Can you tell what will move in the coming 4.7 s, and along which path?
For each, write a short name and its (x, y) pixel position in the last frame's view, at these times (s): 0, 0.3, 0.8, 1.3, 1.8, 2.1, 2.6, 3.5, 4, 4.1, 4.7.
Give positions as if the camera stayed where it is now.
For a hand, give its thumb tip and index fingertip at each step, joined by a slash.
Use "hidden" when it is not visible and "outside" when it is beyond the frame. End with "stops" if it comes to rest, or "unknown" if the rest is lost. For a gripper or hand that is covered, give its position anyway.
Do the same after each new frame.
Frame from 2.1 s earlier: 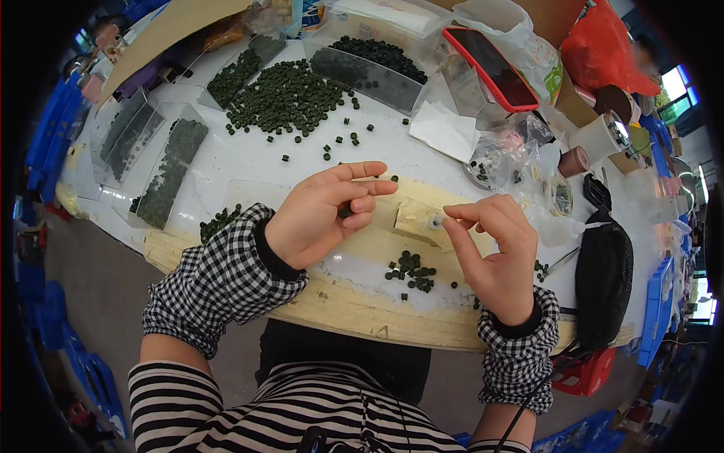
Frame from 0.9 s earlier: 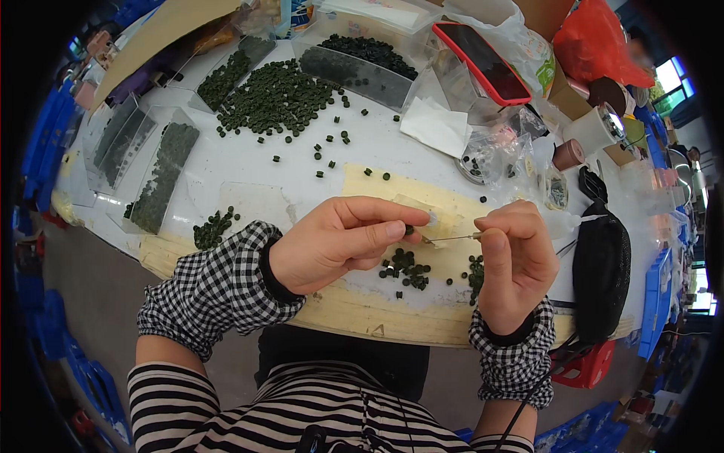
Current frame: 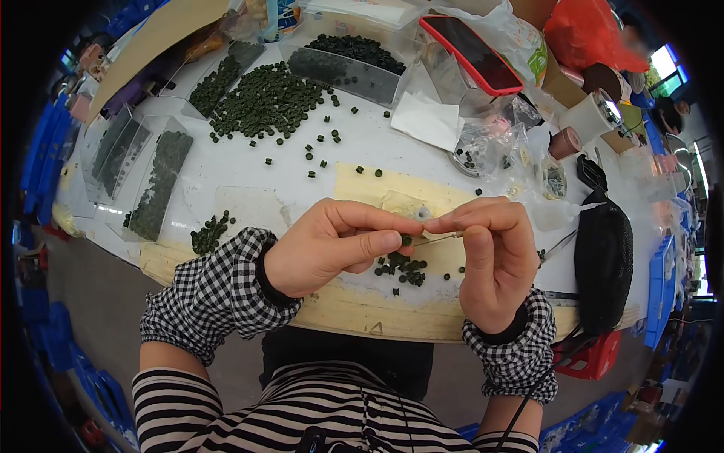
thin glue applicator needle: (443, 238) (441, 237) (436, 236) (430, 213) (427, 206) stops
small dark green bead: (406, 240) (407, 243) (408, 241) (397, 220) (397, 214) (395, 213) (394, 217) (396, 223) (396, 218) stops
left hand: (389, 238)/(412, 230) (391, 240)/(413, 232) (393, 239)/(415, 230) (388, 234)/(400, 208) (384, 229)/(385, 204) (384, 230)/(385, 210) (382, 233)/(388, 216) (383, 238)/(390, 224) (385, 234)/(391, 214) stops
right hand: (464, 230)/(459, 224) (455, 230)/(455, 226) (451, 230)/(453, 225) (445, 206)/(453, 201) (426, 232)/(422, 205) (415, 243)/(403, 213) (409, 250)/(397, 220) (409, 253)/(398, 226) (410, 250)/(400, 220) (410, 247)/(401, 217) (411, 245)/(403, 214)

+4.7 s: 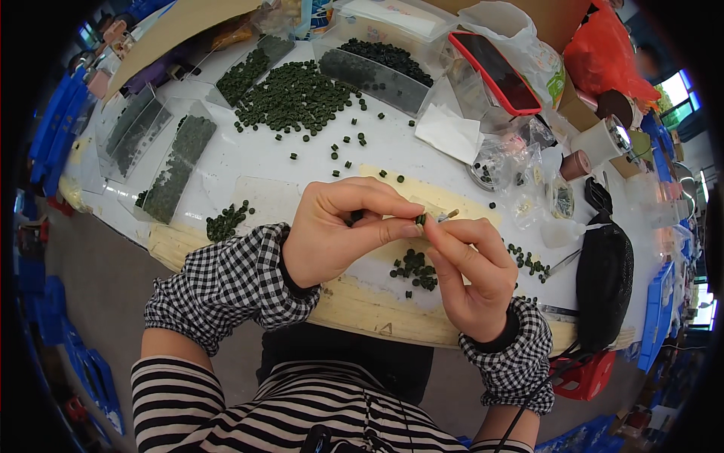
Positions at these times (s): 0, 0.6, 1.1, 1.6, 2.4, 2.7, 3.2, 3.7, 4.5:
handful of dark green beads: (415, 268) (415, 268) (415, 268) (414, 267) hidden hidden (381, 263) (359, 252) (328, 237)
left hand: (403, 236)/(415, 215) (403, 236)/(417, 221) (361, 177)/(370, 158) (310, 142)/(322, 125) (301, 218)/(347, 227) (311, 236)/(354, 247) (331, 240)/(379, 264) (357, 227)/(381, 242) (336, 206)/(351, 222)
right hand: (430, 249)/(428, 219) (428, 252)/(424, 223) (487, 228)/(487, 198) (415, 287)/(436, 253) (389, 264)/(398, 262) (393, 258)/(401, 260) (379, 258)/(389, 257) (354, 271)/(363, 257) (410, 297)/(427, 252)

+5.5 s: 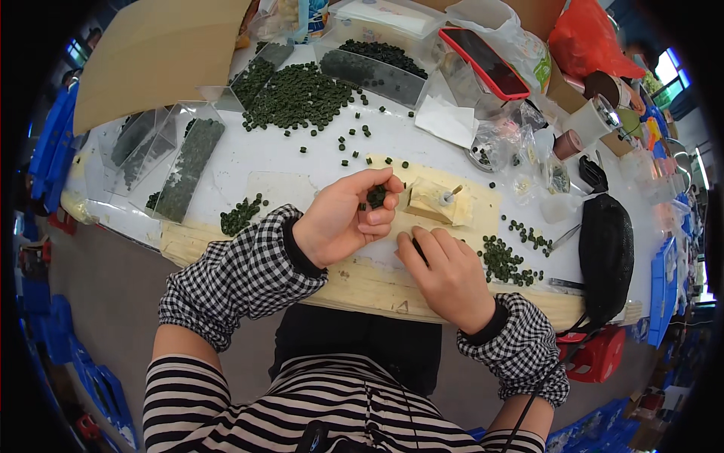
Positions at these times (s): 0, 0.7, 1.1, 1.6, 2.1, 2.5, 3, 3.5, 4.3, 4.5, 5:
handful of dark green beads: (376, 197) (379, 208) (380, 216) (371, 211) (373, 210) (381, 217) (381, 217) (394, 225) (395, 228) (393, 231) (391, 237)
left hand: (384, 171)/(392, 188) (388, 183)/(397, 204) (387, 187)/(406, 211) (377, 183)/(400, 198) (380, 183)/(401, 199) (390, 190)/(409, 211) (385, 187)/(413, 210) (407, 190)/(432, 211) (399, 190)/(435, 208) (400, 196)/(433, 210) (412, 200)/(429, 226)
right hand: (417, 259)/(413, 237) (426, 256)/(417, 240) (433, 250)/(419, 221) (424, 271)/(420, 235) (434, 269)/(427, 238) (435, 269)/(430, 248) (436, 258)/(427, 230) (423, 250)/(407, 230) (435, 230)/(429, 213) (434, 234)/(428, 219) (442, 231)/(441, 209)

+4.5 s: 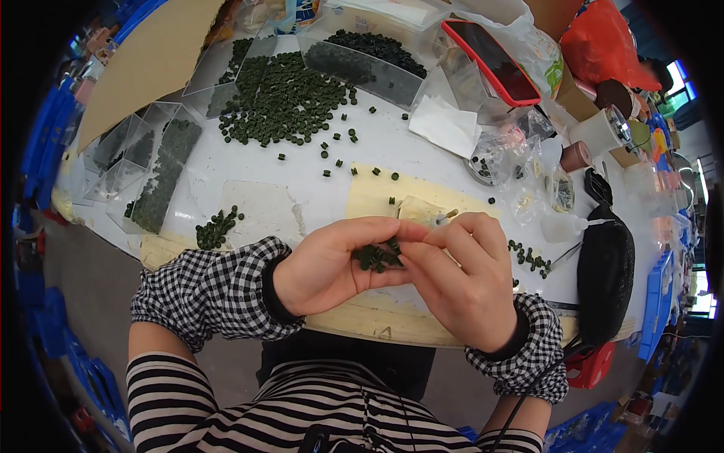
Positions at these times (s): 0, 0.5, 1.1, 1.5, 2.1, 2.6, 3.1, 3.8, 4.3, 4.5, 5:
thin glue applicator needle: (450, 215) (450, 215) (450, 215) (450, 215) (448, 216) (454, 232) (440, 237) (444, 216) stops
handful of dark green beads: (378, 256) (374, 264) hidden hidden (363, 250) hidden hidden (354, 218) (355, 231) (354, 234) (348, 225)
small dark green bead: hidden (409, 246) (417, 241) (417, 240) (412, 228) (415, 241) (415, 245) (409, 220) (416, 234) (416, 234) (412, 221)
left hand: (387, 218)/(424, 233) (400, 225)/(417, 252) (402, 226)/(416, 240) (401, 228)/(419, 236) (399, 218)/(418, 232) (402, 226)/(417, 248) (403, 230)/(415, 250) (397, 217)/(404, 224) (406, 238)/(413, 230) (404, 248)/(412, 233) (398, 237)/(406, 222)
right hand: (423, 260)/(416, 248) (431, 260)/(431, 240) (434, 254)/(433, 232) (436, 253)/(434, 230) (459, 220)/(465, 205) (469, 226)/(465, 223) (459, 230)/(454, 226) (449, 226)/(458, 212) (430, 242)/(433, 227) (432, 241)/(435, 226) (428, 244)/(423, 220)

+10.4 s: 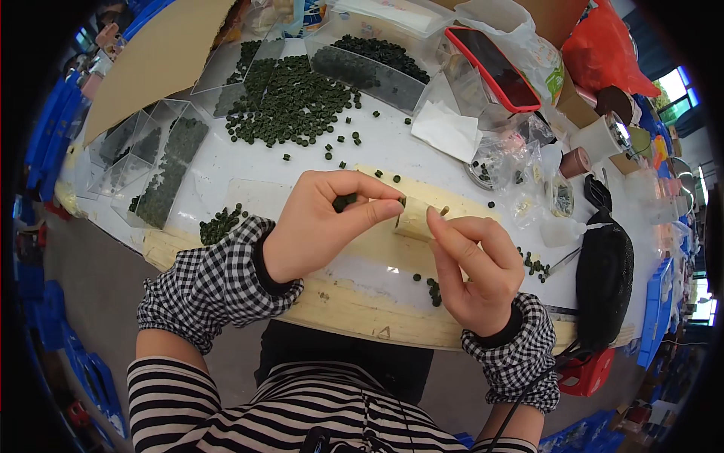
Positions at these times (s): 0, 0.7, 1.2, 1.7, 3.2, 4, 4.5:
thin glue applicator needle: (443, 212) (446, 214) (448, 218) (448, 219) (448, 217) (438, 242) (435, 242)
left hand: (393, 209)/(396, 201) (364, 172)/(384, 180) (364, 169)/(386, 167) (363, 165)/(388, 167) (394, 224)/(417, 226) (396, 231)/(419, 243) unknown
right hand: (441, 243)/(435, 211) (449, 219)/(456, 209) (459, 218)/(467, 210) (460, 217)/(467, 210) (463, 220)/(472, 212) (451, 238)/(452, 232) (448, 238)/(451, 235)

